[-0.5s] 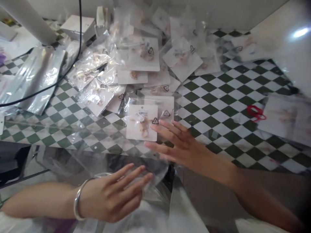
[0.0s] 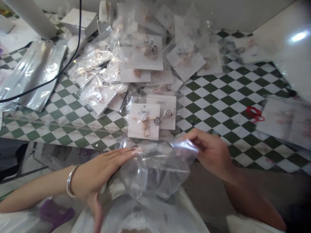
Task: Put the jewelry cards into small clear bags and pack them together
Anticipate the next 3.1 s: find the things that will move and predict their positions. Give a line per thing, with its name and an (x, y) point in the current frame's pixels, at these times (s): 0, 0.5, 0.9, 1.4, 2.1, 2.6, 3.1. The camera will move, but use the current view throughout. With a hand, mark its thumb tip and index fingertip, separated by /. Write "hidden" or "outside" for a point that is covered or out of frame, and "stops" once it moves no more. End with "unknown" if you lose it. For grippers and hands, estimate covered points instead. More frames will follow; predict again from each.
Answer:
large clear bag with warning print: (155, 168) (180, 115) (194, 107) (173, 105) (200, 124) (218, 124) (217, 122)
bagged white jewelry card pack: (144, 121) (144, 121) (144, 121) (144, 121) (144, 121) (144, 121) (142, 128)
left hand: outside/(137, 155) (76, 144)/(139, 100) (145, 111)/(132, 73) (151, 90)/(146, 83) (187, 147)/(193, 126) (179, 115)/(192, 106) (139, 114)/(139, 104)
right hand: (181, 140)/(183, 147) (243, 67)/(240, 71) (256, 67)/(236, 66) (178, 115)/(187, 88) (210, 137)/(191, 123) (240, 135)/(220, 125) (235, 154)/(219, 119)

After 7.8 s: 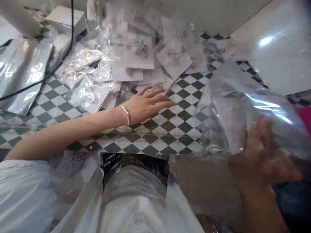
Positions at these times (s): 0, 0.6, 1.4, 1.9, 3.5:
large clear bag with warning print: (248, 113) (195, 121) (196, 122) (197, 118) (188, 119)
bagged white jewelry card pack: (228, 123) (178, 132) (180, 126) (187, 120) (170, 116)
bagged white jewelry card pack: (253, 120) (203, 121) (206, 121) (209, 114) (195, 112)
left hand: (158, 106)/(171, 103) (169, 115)/(170, 73) (179, 169)/(197, 157) (165, 139)/(180, 146) (240, 166)/(247, 162)
right hand: (233, 137)/(237, 124) (195, 132)/(195, 132) (196, 132)/(198, 131) (206, 126)/(204, 122) (185, 125)/(179, 111)

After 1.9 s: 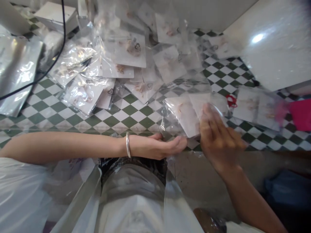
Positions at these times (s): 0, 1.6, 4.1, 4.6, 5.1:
large clear bag with warning print: (192, 113) (183, 116) (197, 98) stops
bagged white jewelry card pack: (182, 115) (166, 113) (179, 83) stops
bagged white jewelry card pack: (203, 109) (190, 108) (202, 82) stops
bagged gold bracelet card pack: (246, 105) (246, 105) hidden (161, 101) (156, 104)
bagged gold bracelet card pack: (269, 111) (269, 111) hidden hidden (188, 95)
left hand: (161, 135)/(177, 142) (233, 159)/(240, 155) (192, 134)/(201, 139) (153, 59)/(198, 85) (157, 89)/(164, 84)
right hand: (200, 121)/(199, 117) (181, 121)/(174, 107) unknown

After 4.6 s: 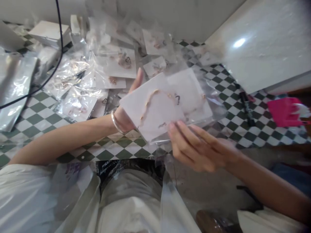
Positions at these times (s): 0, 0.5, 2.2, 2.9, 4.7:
large clear bag with warning print: (182, 105) (182, 105) (182, 105) (182, 105) (183, 113)
bagged gold bracelet card pack: (152, 109) (147, 112) (155, 131) (156, 150) hidden
bagged gold bracelet card pack: hidden (175, 103) (183, 115) (205, 143) hidden
left hand: (140, 73)/(182, 94) (146, 99)/(154, 93) (147, 121)/(159, 103) (152, 134)/(167, 117) (175, 142)/(204, 133)

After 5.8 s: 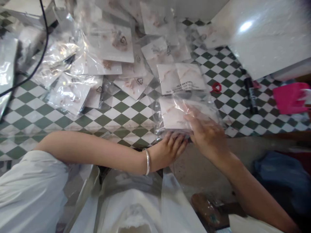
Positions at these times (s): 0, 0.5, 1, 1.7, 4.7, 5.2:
large clear bag with warning print: (186, 102) (184, 103) (187, 111) (191, 113) (193, 107) (197, 105)
bagged gold bracelet card pack: (173, 113) (155, 113) (158, 116) (156, 93) (170, 94) (171, 93)
bagged gold bracelet card pack: (198, 113) (177, 111) (182, 113) (174, 94) (185, 93) (185, 88)
left hand: (178, 148)/(185, 138) (174, 149)/(178, 145) (186, 159)/(193, 155) (191, 166)/(202, 158) (162, 112)/(163, 81) (162, 110)/(164, 81)
right hand: (191, 121)/(181, 115) (166, 122)/(153, 108) (171, 123)/(158, 110) (171, 101)/(158, 95) (184, 109)/(181, 94) (188, 104)/(178, 86)

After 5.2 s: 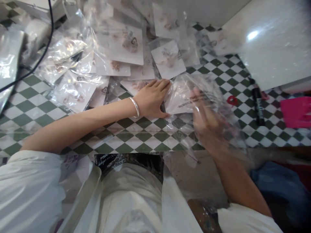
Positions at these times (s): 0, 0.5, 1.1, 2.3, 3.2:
large clear bag with warning print: (204, 113) (203, 113) (204, 112) (206, 110) (199, 107)
bagged gold bracelet card pack: (177, 98) (175, 97) (175, 95) hidden (165, 87)
bagged gold bracelet card pack: (192, 94) (187, 95) (186, 93) hidden (178, 85)
left hand: (166, 115)/(170, 85) (169, 113)/(171, 77) (172, 113)/(180, 78) (206, 98)/(215, 81) (196, 120)/(206, 112)
right hand: (195, 111)/(186, 92) (180, 119)/(176, 95) (180, 113)/(177, 93) (201, 118)/(199, 107) (180, 154)/(180, 134)

